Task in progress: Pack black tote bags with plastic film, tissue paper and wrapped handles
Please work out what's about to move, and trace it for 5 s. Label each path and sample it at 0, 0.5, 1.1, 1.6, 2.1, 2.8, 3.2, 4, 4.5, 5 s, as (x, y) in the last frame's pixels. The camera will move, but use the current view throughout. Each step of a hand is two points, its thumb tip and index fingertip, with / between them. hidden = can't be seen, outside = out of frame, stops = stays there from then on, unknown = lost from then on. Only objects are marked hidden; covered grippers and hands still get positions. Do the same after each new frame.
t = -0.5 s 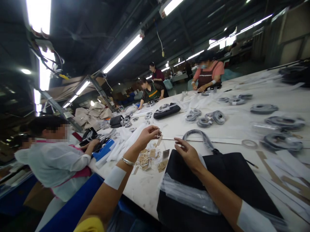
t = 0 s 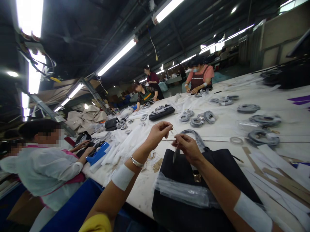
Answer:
brown hang tag with string: (176, 152) (176, 137) (183, 147) (180, 146) (191, 146) (178, 139) (175, 141) hidden hidden hidden
left hand: (174, 127)/(172, 127) (176, 133)/(177, 135) (183, 147)/(184, 146) (176, 144)/(176, 143) (169, 136)/(170, 137) (181, 143)/(180, 131) (172, 141)/(171, 130) (156, 160)/(155, 153) (192, 169)/(192, 156) (185, 157)/(189, 151)
right hand: (177, 136)/(174, 138) (184, 132)/(184, 136) (187, 146)/(185, 150) (182, 150)/(181, 148) (193, 148)/(193, 146) (178, 142)/(179, 135) (186, 133)/(184, 132) (182, 141)/(179, 141) (182, 139)/(179, 136) (206, 123)/(198, 121)

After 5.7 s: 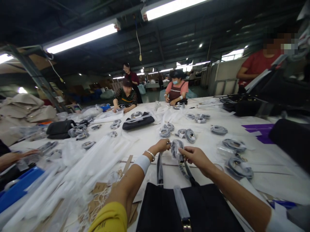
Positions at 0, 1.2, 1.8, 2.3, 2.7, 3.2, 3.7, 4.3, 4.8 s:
coiled plastic-wrapped strap: (177, 149) (186, 161) (189, 165) (183, 166) (176, 163) (169, 162) (174, 165) (171, 166) (171, 167)
white and brown paper strip: hidden hidden hidden hidden hidden hidden hidden (239, 196) (218, 171)
left hand: (170, 146)/(171, 146) (185, 161)/(186, 156) (184, 168)/(185, 157) (177, 168)/(180, 163) (174, 171)/(174, 161) (170, 168)/(167, 157) (174, 173)/(171, 161) (173, 173)/(170, 161) (170, 171)/(168, 160)
right hand: (178, 148)/(181, 155) (193, 164)/(185, 159) (185, 162)/(182, 160) (179, 168)/(177, 164) (178, 172)/(174, 165) (203, 185)/(201, 182) (241, 208)/(248, 209) (246, 208)/(248, 206) (218, 176)/(214, 173)

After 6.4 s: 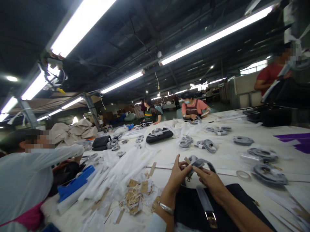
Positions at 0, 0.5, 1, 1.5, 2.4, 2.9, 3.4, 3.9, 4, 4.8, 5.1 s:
coiled plastic-wrapped strap: (192, 164) (192, 164) (190, 163) (191, 162) (196, 161) (191, 158) (192, 161) stops
white and brown paper strip: (189, 162) (189, 162) (194, 163) (193, 165) (196, 164) (192, 162) (194, 166) stops
left hand: (193, 165)/(183, 155) (193, 166)/(193, 166) (191, 165)/(190, 167) (191, 164)/(191, 166) (196, 171)/(196, 161) (193, 166)/(192, 160) (195, 167)/(188, 158) (197, 169)/(190, 159) stops
right hand: (193, 166)/(192, 168) (193, 167)/(192, 169) (193, 168)/(192, 166) (193, 165)/(192, 166) (196, 166)/(195, 166) (195, 164)/(193, 161) (200, 170)/(199, 169) outside unknown

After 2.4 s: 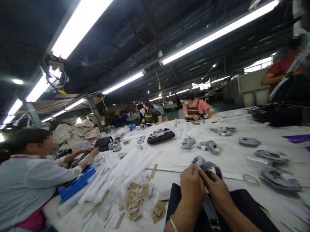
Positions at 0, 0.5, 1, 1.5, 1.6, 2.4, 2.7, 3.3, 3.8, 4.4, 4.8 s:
coiled plastic-wrapped strap: (199, 164) (193, 161) (194, 165) (194, 164) (195, 164) (194, 163) (195, 163) (194, 164) (192, 163) (193, 165) (197, 166)
white and brown paper strip: (199, 168) (194, 166) (196, 170) (197, 168) (198, 169) (197, 168) (198, 169) (197, 169) (197, 170) (201, 173) (203, 173)
left hand: (198, 175)/(198, 164) (195, 169)/(195, 163) (198, 171)/(191, 161) (200, 173)/(192, 162) (201, 173)/(193, 162) (201, 174)/(193, 162) (202, 174)/(194, 162) (199, 173)/(194, 163) (199, 175)/(194, 163) (201, 179)/(196, 165) (203, 180)/(198, 166)
right hand: (199, 170)/(198, 170) (197, 168)/(195, 165) (203, 175)/(202, 173) unknown

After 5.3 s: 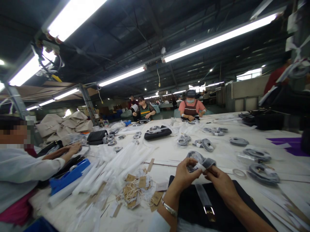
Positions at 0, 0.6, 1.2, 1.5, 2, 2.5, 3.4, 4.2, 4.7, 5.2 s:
black tote bag with plastic film band: (211, 210) (211, 210) (211, 210) (211, 210) (211, 210) outside outside (216, 231) (197, 155) (156, 115)
white and brown paper strip: (200, 167) (199, 166) (202, 167) (203, 167) (198, 152) hidden hidden hidden hidden hidden
left hand: (204, 171)/(198, 163) (201, 169)/(197, 162) (203, 172)/(203, 163) (204, 168)/(202, 163) (185, 146)/(185, 141) (171, 182)/(169, 173) (196, 166)/(192, 157) (170, 200)/(171, 204) (155, 149)/(158, 151) (141, 114)/(137, 116)
right hand: (203, 170)/(201, 167) (204, 167)/(200, 165) (203, 167)/(202, 163) (207, 164)/(203, 164) (222, 162)/(215, 164) (214, 161)/(210, 160) outside/(269, 212) unknown

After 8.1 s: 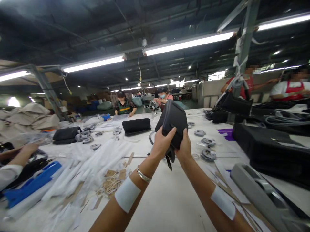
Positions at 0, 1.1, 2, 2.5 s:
plain black tote bag: (172, 126) (186, 188) (180, 189) (182, 195)
left hand: (176, 127)/(173, 124) (151, 205)/(146, 190) (150, 199)/(146, 183) (149, 194)/(148, 191)
right hand: (185, 129)/(179, 128) (219, 197)/(218, 183) (218, 194)/(215, 176) (211, 186)/(211, 188)

